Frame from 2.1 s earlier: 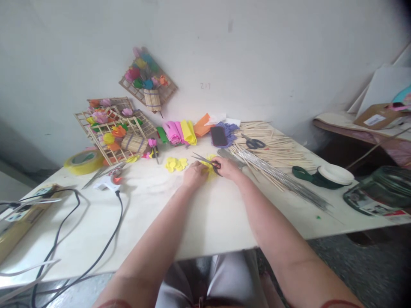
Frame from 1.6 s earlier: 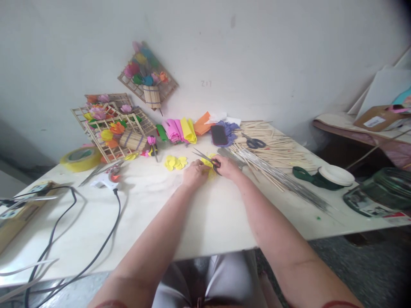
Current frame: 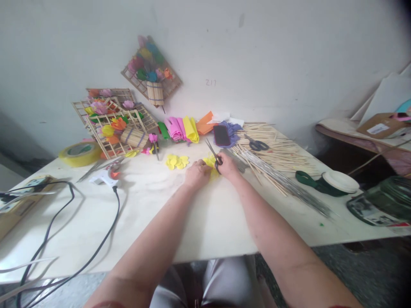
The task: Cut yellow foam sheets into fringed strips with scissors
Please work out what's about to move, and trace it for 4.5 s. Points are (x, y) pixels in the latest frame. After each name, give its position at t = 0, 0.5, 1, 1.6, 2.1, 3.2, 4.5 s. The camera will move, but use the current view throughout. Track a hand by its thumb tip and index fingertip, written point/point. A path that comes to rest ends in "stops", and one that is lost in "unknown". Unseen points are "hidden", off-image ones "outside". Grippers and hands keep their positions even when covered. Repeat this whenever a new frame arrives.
black-handled scissors: (216, 157) (224, 152) (214, 157) (210, 162) (206, 165) stops
small yellow foam piece: (209, 162) (209, 161) (205, 161) (194, 156) stops
left hand: (209, 172)/(213, 170) (211, 168)/(212, 167) (206, 162)/(203, 169) (195, 157)/(194, 159) (192, 156)/(191, 158) stops
right hand: (216, 163)/(215, 158) (220, 158)/(220, 151) (209, 164)/(210, 156) (205, 164)/(207, 165) (201, 167)/(204, 171) stops

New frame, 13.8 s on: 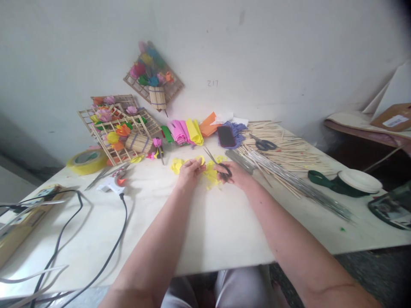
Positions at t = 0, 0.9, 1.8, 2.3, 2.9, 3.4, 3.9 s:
black-handled scissors: (218, 164) (211, 168) (219, 162) (223, 162) (219, 164) (216, 166) (215, 167)
small yellow foam piece: (200, 161) (199, 159) (207, 164) (214, 168) (207, 162) (204, 160) (203, 161)
left hand: (201, 160)/(200, 161) (200, 157)/(200, 158) (208, 163)/(205, 165) (215, 172)/(211, 172) (206, 161)/(204, 161) (203, 160)/(201, 160) (202, 160)/(200, 160)
right hand: (214, 168)/(216, 171) (206, 171)/(209, 175) (212, 169)/(215, 164) (218, 170)/(217, 161) (214, 167)/(216, 171) (212, 170)/(217, 175) (211, 172)/(215, 175)

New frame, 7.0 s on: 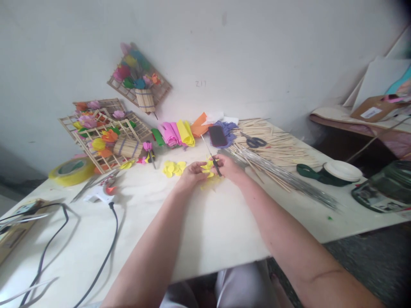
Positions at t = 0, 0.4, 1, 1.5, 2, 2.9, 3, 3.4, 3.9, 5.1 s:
black-handled scissors: (214, 161) (215, 158) (212, 164) (211, 167) (210, 168) stops
small yellow foam piece: (207, 169) (206, 166) (197, 163) (196, 162) stops
left hand: (209, 174)/(207, 165) (208, 171)/(204, 173) (197, 162)/(195, 165) stops
right hand: (210, 171)/(209, 160) (208, 166)/(210, 157) (208, 167)/(212, 170) (208, 170)/(211, 174) (207, 172)/(210, 174) (207, 173)/(213, 176) (207, 172)/(213, 175) (207, 172)/(210, 175) stops

